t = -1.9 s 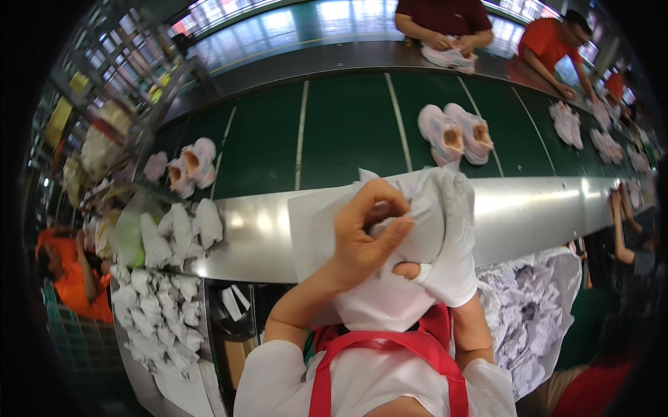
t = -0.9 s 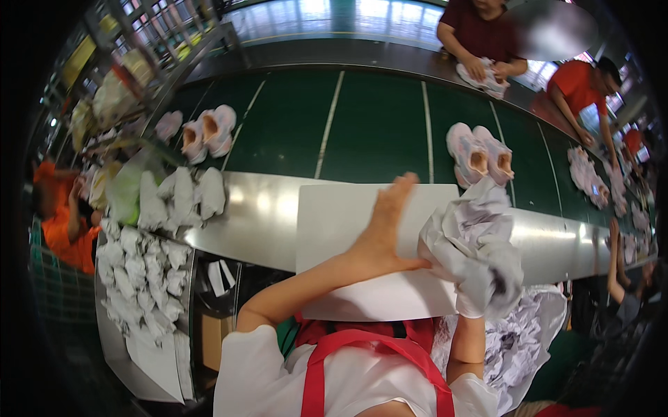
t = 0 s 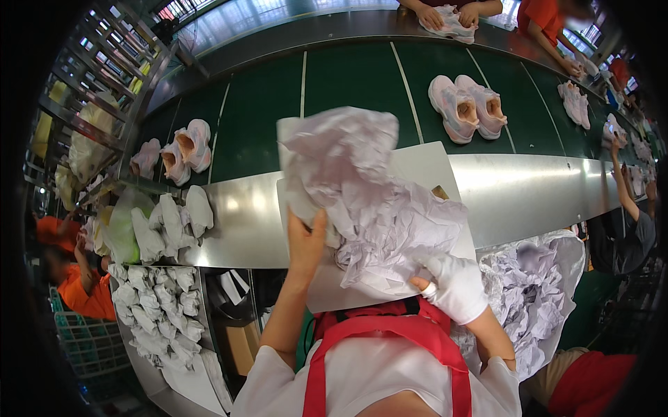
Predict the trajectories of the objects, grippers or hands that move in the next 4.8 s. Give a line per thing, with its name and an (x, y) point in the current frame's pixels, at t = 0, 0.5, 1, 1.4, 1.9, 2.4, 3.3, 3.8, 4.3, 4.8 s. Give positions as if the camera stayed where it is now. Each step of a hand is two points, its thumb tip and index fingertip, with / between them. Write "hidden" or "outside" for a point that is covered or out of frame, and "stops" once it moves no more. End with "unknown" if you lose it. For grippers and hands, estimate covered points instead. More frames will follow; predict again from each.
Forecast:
white wrapping paper sheet: (313, 188) (346, 205) (336, 207) (336, 207) (336, 207) (338, 209) (379, 199) (399, 227) (369, 229) (403, 194)
crumpled lilac-white tissue paper: (376, 214) (353, 215) (342, 228) (369, 220) (367, 222) (365, 224) (350, 144) (379, 180) (405, 215) hidden
left hand: (324, 215)/(303, 191) (338, 237)/(318, 208) (264, 260)/(252, 225) (338, 230)/(340, 218) (346, 238)/(346, 219) (352, 275)/(358, 252) (349, 191)/(331, 135) (407, 175)/(394, 155) (330, 176)/(389, 185) (395, 202)/(393, 181)
right hand: (415, 280)/(420, 260) (400, 200)/(395, 187) (537, 227)/(529, 215) (553, 295)/(556, 295) (406, 227)/(408, 203) (399, 293)/(390, 268) (400, 211)/(409, 189) (404, 203)/(409, 156) (386, 295)/(374, 284) (389, 236)/(392, 212)

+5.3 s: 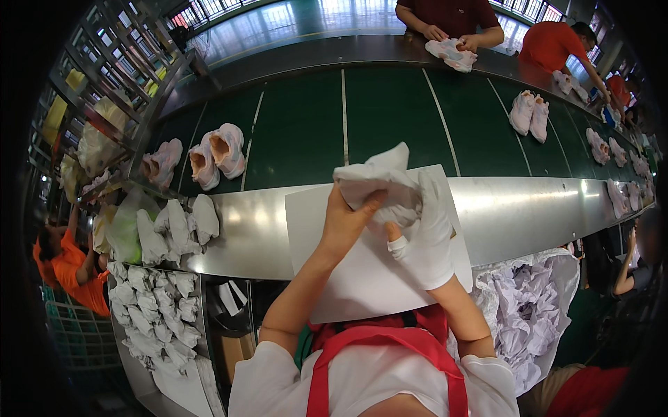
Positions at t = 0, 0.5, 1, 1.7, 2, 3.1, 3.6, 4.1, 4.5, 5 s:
pair of pink and white sneakers: (217, 156) (217, 156) (212, 157) (324, 139) (326, 144) (339, 141) (367, 141) stops
white wrapping paper sheet: (382, 188) (372, 201) (365, 193) (374, 142) (347, 137) (367, 134) stops
white wrapping paper sheet: (371, 266) (371, 266) (371, 266) (371, 266) (371, 266) (371, 266) (376, 245) (367, 261) stops
crumpled lilac-white tissue paper: hidden hidden hidden hidden hidden hidden hidden hidden (528, 309) (512, 311)
left hand: (386, 195)/(376, 178) (351, 160)/(374, 161) (244, 138)/(232, 141) (343, 125)/(332, 118) (345, 119)/(345, 117) (347, 128)/(350, 120) (403, 231)/(411, 225) (392, 226)/(393, 228) (392, 228)/(394, 230) (389, 226)/(390, 226)
right hand: (388, 229)/(417, 177) (367, 234)/(374, 200) (371, 225)/(382, 198) (381, 160)/(397, 152) (357, 143)/(365, 138) (390, 167)/(399, 155) (435, 216)/(441, 211) (436, 220)/(439, 209) (509, 309)/(523, 287) (522, 299)/(519, 300)

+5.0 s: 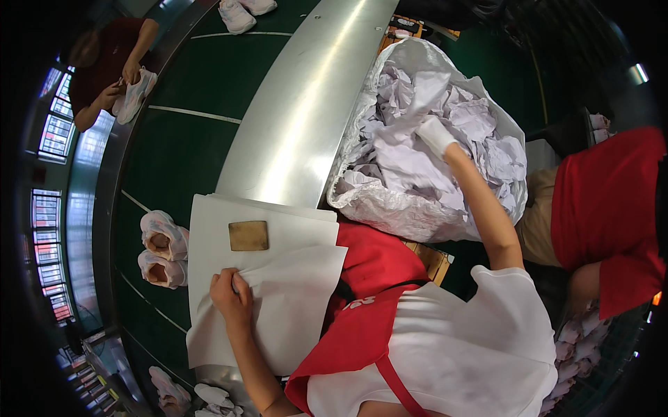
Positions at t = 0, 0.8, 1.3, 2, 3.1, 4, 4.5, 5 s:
white wrapping paper sheet: (269, 308) (271, 308) (269, 309) (269, 308) (224, 338) (214, 282) (252, 328) (206, 298)
crumpled lilac-white tissue paper: (417, 146) (459, 120) (449, 141) (415, 136) (170, 397) (192, 351) (212, 314) hidden
left hand: (235, 276)/(237, 274) (234, 280)/(237, 278) (232, 285)/(235, 281) (234, 286)/(236, 282) (174, 348)/(175, 346) (254, 322)/(217, 288) (179, 308)/(203, 273) (202, 317)/(187, 300)
right hand: (410, 129)/(410, 132) (475, 125)/(475, 123) (441, 139)/(441, 145) (424, 144)/(422, 143) (118, 279)/(104, 231) (205, 327)/(180, 298) (267, 365)/(251, 375) (221, 326)/(185, 299)

